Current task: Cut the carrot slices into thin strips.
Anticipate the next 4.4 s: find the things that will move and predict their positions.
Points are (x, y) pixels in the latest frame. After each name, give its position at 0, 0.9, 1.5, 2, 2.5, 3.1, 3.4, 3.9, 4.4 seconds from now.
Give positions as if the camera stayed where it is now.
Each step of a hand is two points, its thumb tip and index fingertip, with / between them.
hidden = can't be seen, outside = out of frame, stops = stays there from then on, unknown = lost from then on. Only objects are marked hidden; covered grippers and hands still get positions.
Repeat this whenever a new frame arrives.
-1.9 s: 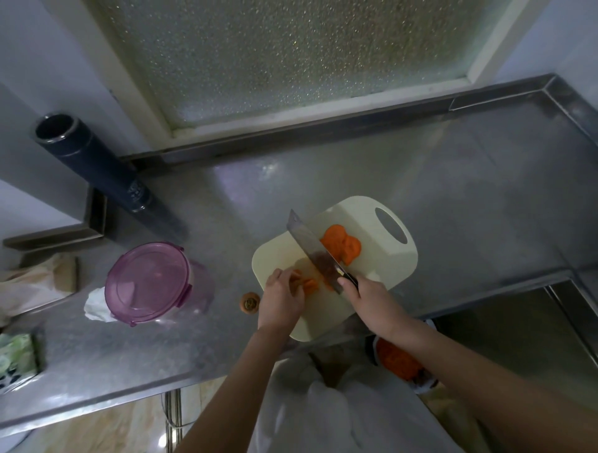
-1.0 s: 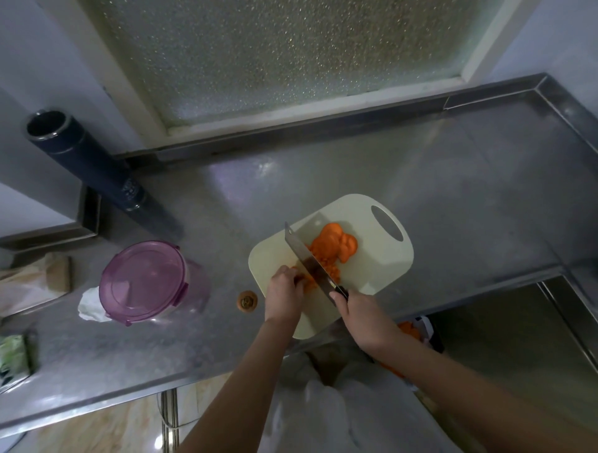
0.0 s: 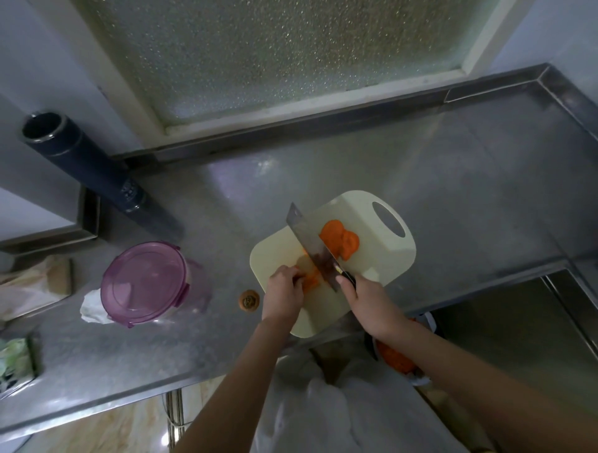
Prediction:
cleaver with black handle: (316, 248) (304, 266) (309, 250) (307, 261) (302, 259) (302, 251) (301, 259) (297, 258) (319, 236)
left hand: (300, 273)/(303, 272) (295, 290)/(304, 277) (301, 281)/(306, 277) (299, 281)/(302, 279) (295, 282)/(301, 275) (297, 278)/(301, 275) (302, 289)/(303, 284) (302, 290)/(303, 286) (290, 281)/(289, 263)
right hand: (338, 274)/(343, 292) (320, 295)/(331, 302) (331, 276)/(335, 292) (326, 288)/(334, 302) (321, 287)/(330, 293) (325, 279)/(329, 289) (323, 287)/(331, 294) (314, 284)/(325, 290) (341, 265)/(340, 276)

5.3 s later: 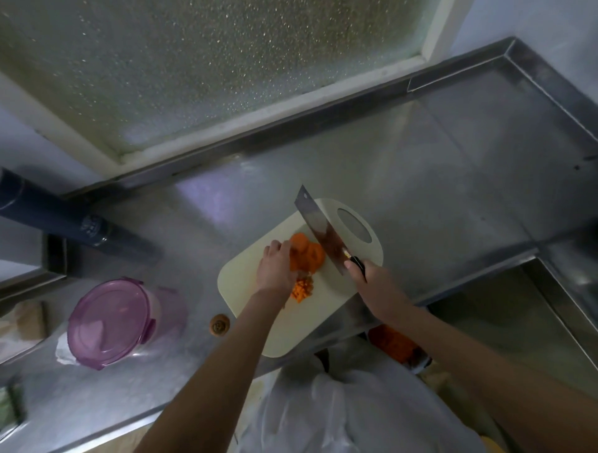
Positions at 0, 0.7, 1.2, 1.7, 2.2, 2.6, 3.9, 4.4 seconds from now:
cleaver with black handle: (324, 231) (284, 263) (276, 280) (282, 270) (259, 285) (262, 283) (242, 293) (246, 292)
small stack of carrot slices: (293, 254) (238, 270) (243, 303) (269, 306) (229, 310) (234, 307) (243, 306) (243, 305)
left hand: (302, 269)/(290, 243) (231, 265)/(229, 269) (234, 295)/(234, 301) (273, 302)/(268, 306) (231, 306)/(225, 310) (227, 296)/(227, 304) (238, 303)/(229, 296) (238, 304)/(229, 296)
right hand: (347, 261)/(355, 282) (307, 290)/(320, 313) (299, 301)/(310, 315) (306, 294)/(315, 309) (283, 308)/(292, 321) (286, 307)/(293, 324) (263, 314)/(276, 331) (261, 320)/(276, 325)

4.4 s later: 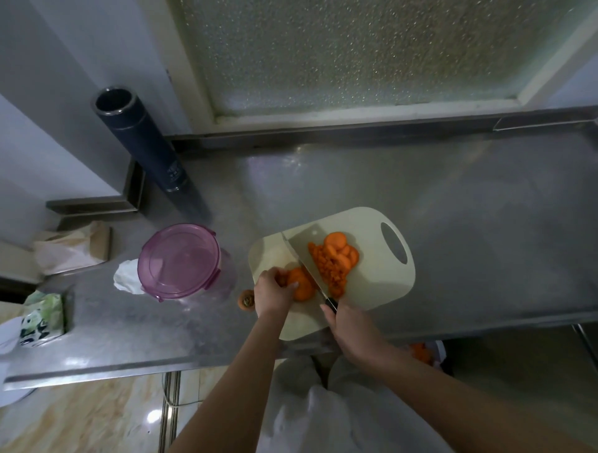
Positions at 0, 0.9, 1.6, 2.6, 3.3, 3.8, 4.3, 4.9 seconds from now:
cleaver with black handle: (309, 270) (309, 259) (308, 274) (296, 249) (310, 274) (305, 270) (295, 258) (304, 261)
right hand: (321, 301)/(329, 311) (328, 290)/(336, 308) (323, 306)/(328, 313) (311, 276)/(318, 287) (330, 294)/(339, 327) (323, 296)/(334, 321) (311, 282)/(317, 296) (320, 276)/(325, 302)

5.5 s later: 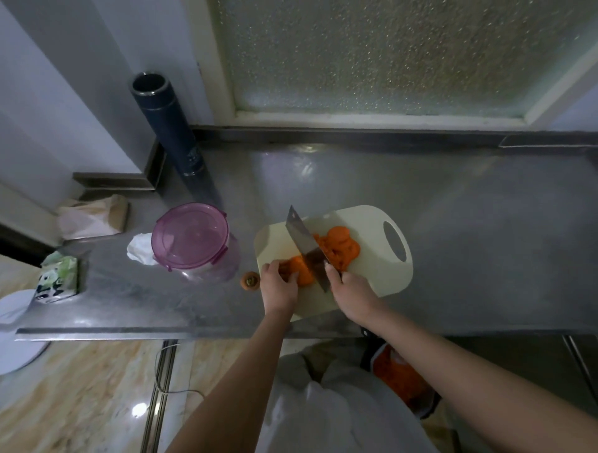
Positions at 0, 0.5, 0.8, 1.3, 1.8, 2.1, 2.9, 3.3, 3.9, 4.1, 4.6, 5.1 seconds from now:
cleaver with black handle: (309, 248) (305, 256) (301, 255) (295, 245) (300, 238) (307, 252) (298, 254) (293, 245) (301, 239) (304, 246) (304, 259) (300, 254)
right hand: (326, 262)/(335, 297) (320, 275)/(328, 309) (314, 277)/(318, 305) (307, 268)/(311, 289) (319, 253)/(322, 278) (323, 267)/(333, 300) (312, 279)/(316, 302) (306, 270)/(312, 288) (319, 258)/(324, 286) (322, 262)/(328, 293) (318, 274)/(326, 304) (315, 279)/(322, 306)

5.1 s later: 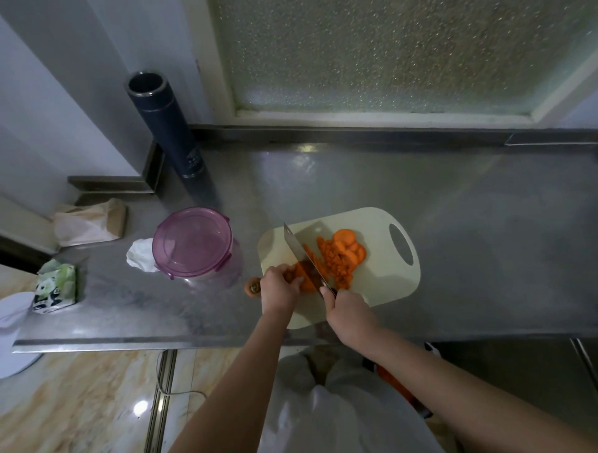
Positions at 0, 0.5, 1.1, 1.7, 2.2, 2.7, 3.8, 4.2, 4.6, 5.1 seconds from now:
cleaver with black handle: (306, 260) (295, 248) (309, 243) (311, 267) (306, 265) (296, 255) (307, 264) (308, 267) (305, 266) (302, 263)
right hand: (322, 285)/(329, 313) (310, 273)/(317, 288) (327, 265)/(336, 294) (326, 292)/(338, 313) (323, 293)/(330, 310) (308, 285)/(315, 299) (325, 279)/(337, 315) (324, 284)/(333, 317) (322, 284)/(330, 316) (320, 286)/(326, 310)

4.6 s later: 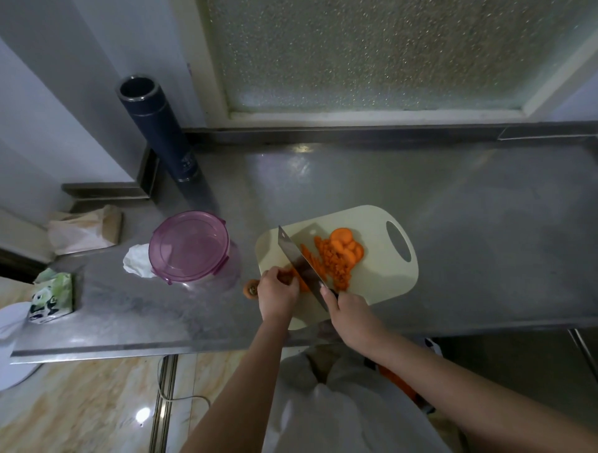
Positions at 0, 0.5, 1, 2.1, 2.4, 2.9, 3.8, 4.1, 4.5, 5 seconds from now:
cleaver with black handle: (304, 266) (300, 264) (292, 260) (302, 253) (302, 261) (297, 266) (286, 250) (294, 243) (300, 251) (296, 262)
right hand: (321, 284)/(329, 315) (319, 286)/(325, 309) (303, 284)/(313, 304) (320, 279)/(328, 296) (320, 289)/(326, 304) (314, 294)/(320, 302) (301, 279)/(308, 285) (308, 272)/(315, 283) (316, 281)/(321, 293) (313, 291)/(318, 301)

